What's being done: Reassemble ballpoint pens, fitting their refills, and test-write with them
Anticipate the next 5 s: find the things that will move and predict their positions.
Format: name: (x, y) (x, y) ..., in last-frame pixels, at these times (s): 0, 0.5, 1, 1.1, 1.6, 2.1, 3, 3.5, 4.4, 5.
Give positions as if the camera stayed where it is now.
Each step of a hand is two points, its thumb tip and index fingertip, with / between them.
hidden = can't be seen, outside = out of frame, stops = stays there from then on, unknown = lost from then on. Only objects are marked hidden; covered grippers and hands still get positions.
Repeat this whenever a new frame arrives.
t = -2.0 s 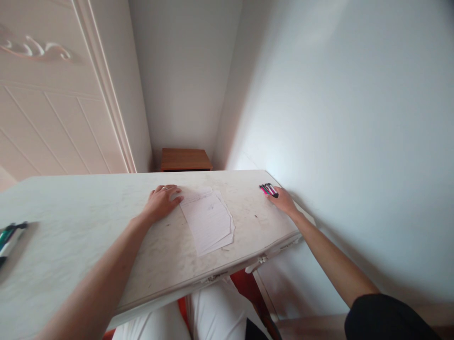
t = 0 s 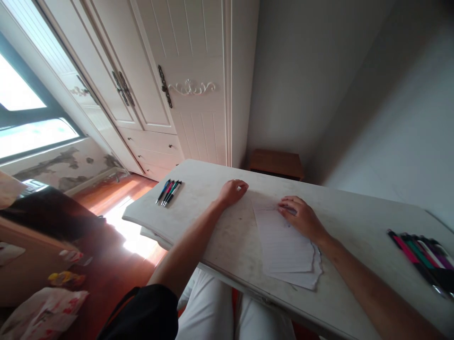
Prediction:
white ballpoint pen with black grip: (174, 193) (174, 193) (174, 193) (174, 193) (172, 195) (201, 194) (274, 189) (276, 192) (282, 191) (279, 195)
left hand: (246, 186)/(249, 188) (185, 195)/(186, 190) (170, 199)/(168, 195) (170, 199)/(168, 195) (167, 198)/(169, 197) (190, 197)/(192, 194) (263, 183)/(258, 183) (266, 194)/(261, 194) (265, 193)/(259, 196) (268, 203)/(263, 205)
right hand: (280, 207)/(277, 206) (281, 207)/(277, 206) (281, 208)/(277, 206) (281, 208)/(277, 206) (281, 208)/(277, 206) (281, 208)/(276, 205) (280, 207)/(276, 203) (285, 200)/(285, 189) (294, 192)/(293, 189) (293, 193)/(292, 182)

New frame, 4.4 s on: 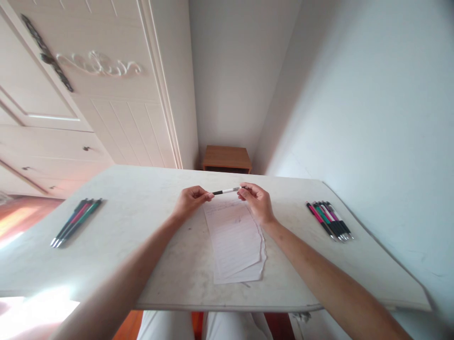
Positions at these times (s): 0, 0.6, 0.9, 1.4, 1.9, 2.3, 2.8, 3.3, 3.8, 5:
white ballpoint pen with black grip: (228, 191) (227, 195) (227, 195) (227, 197) (227, 197) (226, 199) (225, 201) (226, 198) (229, 196) (241, 190)
left hand: (213, 195)/(209, 199) (218, 205)/(214, 208) (217, 204)/(212, 209) (218, 206)/(211, 212) (218, 206)/(210, 212) (216, 209)/(209, 215) (216, 209)/(209, 216) (217, 207)/(209, 212) (219, 206)/(212, 210) (216, 200)/(212, 210)
right hand: (240, 189)/(239, 185) (239, 190)/(239, 178) (236, 193)/(237, 180) (235, 195)/(236, 181) (236, 194)/(238, 180) (236, 194)/(235, 183) (235, 196)/(233, 183) (233, 199)/(235, 181) (234, 198)/(237, 182) (248, 184)/(242, 187)

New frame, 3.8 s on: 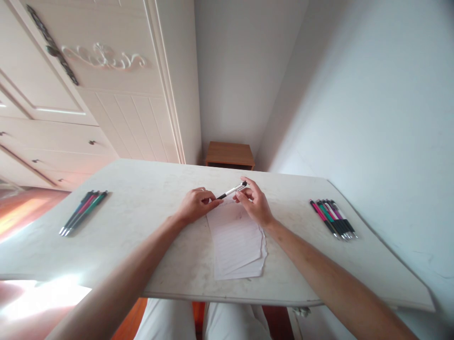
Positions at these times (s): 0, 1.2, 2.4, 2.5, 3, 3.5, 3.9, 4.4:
white ballpoint pen with black grip: (231, 191) (243, 185) (243, 186) (242, 185) (244, 191) (245, 190) (240, 194) (238, 191)
left hand: (221, 201)/(214, 204) (219, 195)/(214, 205) (213, 196)/(217, 198) (214, 197)/(219, 198) (216, 202)/(223, 199) (215, 199)/(219, 192) (226, 203)/(227, 197) (229, 210)/(229, 214)
right hand: (237, 193)/(240, 178) (251, 179)/(245, 182) (249, 182)/(243, 184) (249, 182)/(243, 183) (242, 189)/(248, 191) (244, 186)/(247, 190) (239, 191)/(238, 194) (238, 192)/(245, 170)

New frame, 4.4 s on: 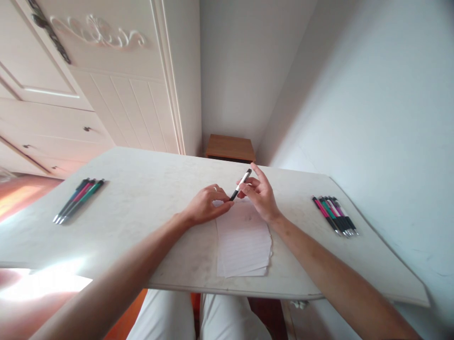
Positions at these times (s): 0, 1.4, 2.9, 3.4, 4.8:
white ballpoint pen with black grip: (241, 184) (230, 181) (228, 184) (230, 185) (232, 186)
left hand: (232, 203)/(231, 208) (233, 192)/(231, 194) (223, 179)/(217, 186) (225, 181)/(217, 191) (217, 175)/(213, 194)
right hand: (242, 185)/(250, 163) (236, 194)/(231, 185) (249, 179)/(253, 198) (250, 177)/(255, 198) (252, 175)/(256, 196)

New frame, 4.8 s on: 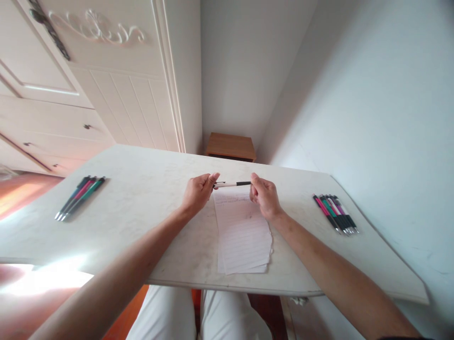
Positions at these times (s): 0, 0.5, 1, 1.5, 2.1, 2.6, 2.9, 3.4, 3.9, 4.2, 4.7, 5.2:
white ballpoint pen with black grip: (233, 184) (237, 179) stops
left hand: (218, 173)/(214, 192) (222, 178)/(221, 183) (227, 183)/(224, 177) (222, 176)/(222, 191) (220, 175)/(219, 192) (223, 182)/(220, 179) (226, 182)/(219, 188) (224, 178)/(220, 190) (224, 181)/(221, 185) (225, 182)/(226, 183) stops
right hand: (252, 173)/(257, 194) (257, 170)/(259, 189) stops

